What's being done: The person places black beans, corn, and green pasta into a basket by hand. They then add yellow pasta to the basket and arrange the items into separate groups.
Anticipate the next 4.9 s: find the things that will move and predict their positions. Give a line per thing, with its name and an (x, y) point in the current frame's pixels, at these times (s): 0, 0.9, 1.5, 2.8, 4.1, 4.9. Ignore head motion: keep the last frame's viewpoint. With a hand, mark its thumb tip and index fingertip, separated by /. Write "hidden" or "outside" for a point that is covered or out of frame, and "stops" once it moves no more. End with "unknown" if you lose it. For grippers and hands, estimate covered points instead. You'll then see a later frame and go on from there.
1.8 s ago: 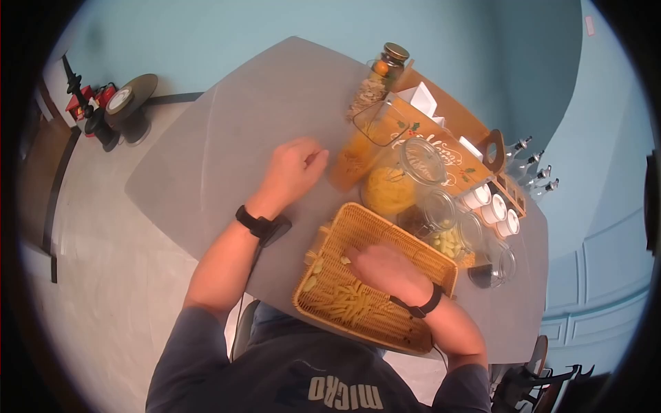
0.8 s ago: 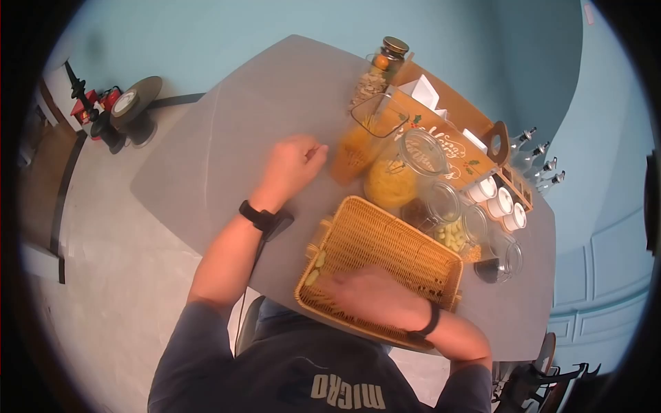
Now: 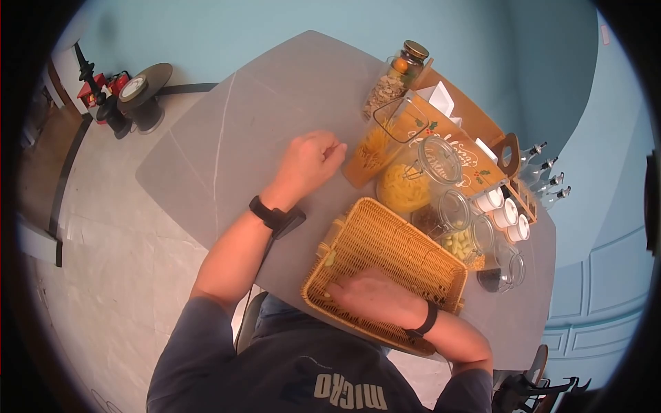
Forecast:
pale garlic clove: (329, 258) (453, 232) hidden hidden hidden hidden
left hand: (342, 146)/(329, 152) (340, 146)/(329, 150) (355, 163)/(346, 163) (378, 284)/(383, 281) (370, 302)/(395, 288) (374, 295)/(374, 288)
right hand: (344, 297)/(341, 289) (458, 238)/(464, 223) (451, 266)/(455, 262) (454, 289)/(452, 289) stops

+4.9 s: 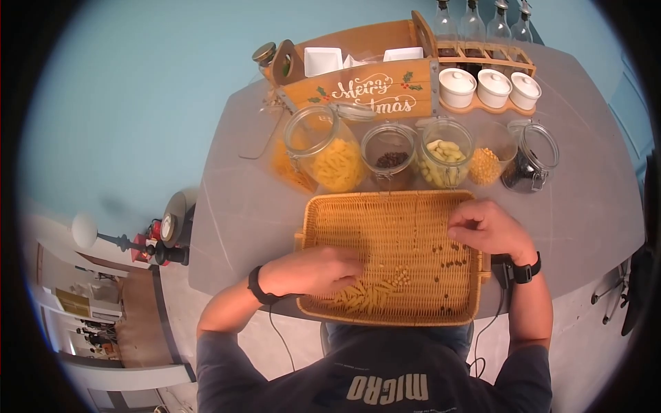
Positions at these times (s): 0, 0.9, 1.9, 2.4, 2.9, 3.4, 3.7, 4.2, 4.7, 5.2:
left hand: (352, 286)/(351, 278) (316, 226)/(316, 216) (357, 286)/(358, 279) (344, 278)/(343, 268) (283, 138)/(277, 122) (331, 284)/(337, 275) (331, 293)/(331, 285) (289, 157)/(284, 147) (342, 280)/(342, 269) (355, 287)/(351, 279)

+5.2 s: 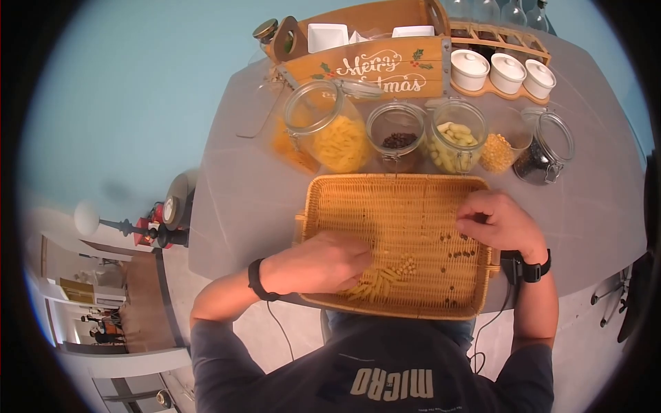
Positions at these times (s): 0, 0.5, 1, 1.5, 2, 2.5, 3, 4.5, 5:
left hand: (357, 275)/(353, 267) (383, 284)/(378, 277) (276, 119)/(270, 110) (383, 273)/(386, 264) (397, 294)/(395, 286) (350, 201)/(344, 198) (369, 285)/(366, 277) (336, 282)/(335, 271) (308, 179)/(304, 161)

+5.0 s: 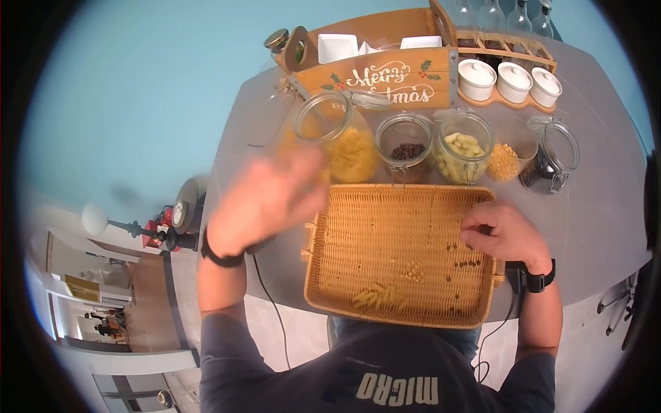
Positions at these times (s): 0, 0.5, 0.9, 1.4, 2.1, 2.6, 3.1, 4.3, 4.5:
left hand: (318, 189)/(314, 171) (334, 241)/(327, 231) (333, 282)/(334, 277) (375, 295)/(375, 289) (304, 137)/(304, 124) (359, 302)/(357, 288) (354, 273)/(355, 260) (357, 297)/(362, 285) (352, 292)/(362, 286)

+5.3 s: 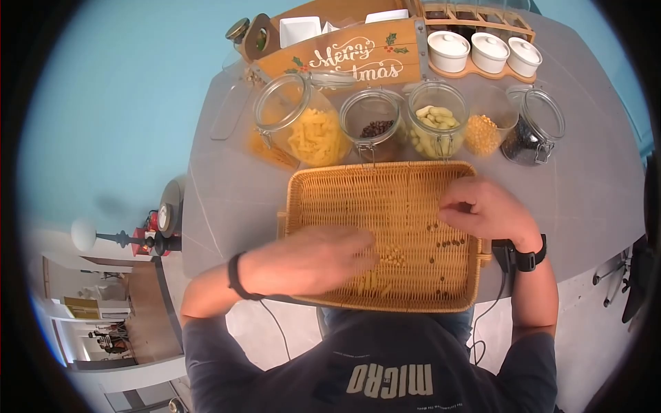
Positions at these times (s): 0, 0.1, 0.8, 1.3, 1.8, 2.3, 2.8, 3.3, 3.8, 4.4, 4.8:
left hand: (353, 276)/(370, 258) (358, 289)/(376, 276) (351, 293)/(359, 284) (289, 187)/(290, 171) (325, 216)/(340, 202) (375, 295)/(379, 287) (253, 105)/(255, 92) (297, 199)/(290, 193) (309, 220)/(303, 217) stops
right hand: (444, 217)/(448, 211) (443, 216)/(447, 210) (443, 215)/(447, 209) (443, 218)/(448, 211) (443, 217)/(450, 212) (445, 218)/(448, 210) (443, 218)/(450, 211) (444, 211)/(447, 206) (399, 217)/(394, 209) (399, 236)/(390, 230) (404, 243)/(399, 238)

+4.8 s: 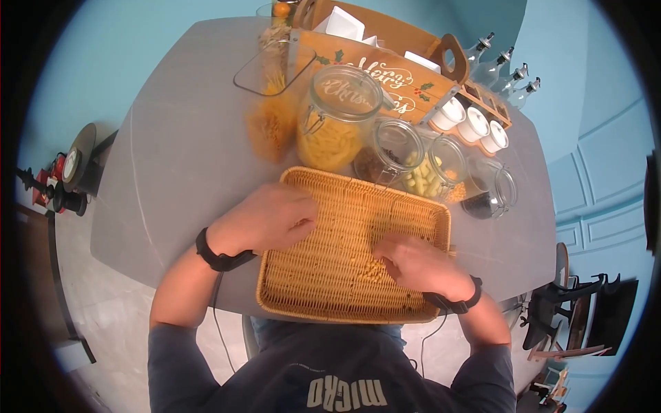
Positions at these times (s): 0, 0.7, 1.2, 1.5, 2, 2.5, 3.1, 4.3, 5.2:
right hand: (391, 262)/(386, 257) (380, 274)/(381, 268) (389, 268)/(382, 261) (396, 266)/(387, 256) (464, 222)/(455, 212) (497, 170)/(492, 157) (396, 271)/(391, 262) (392, 282)/(388, 276) (466, 198)/(467, 194)

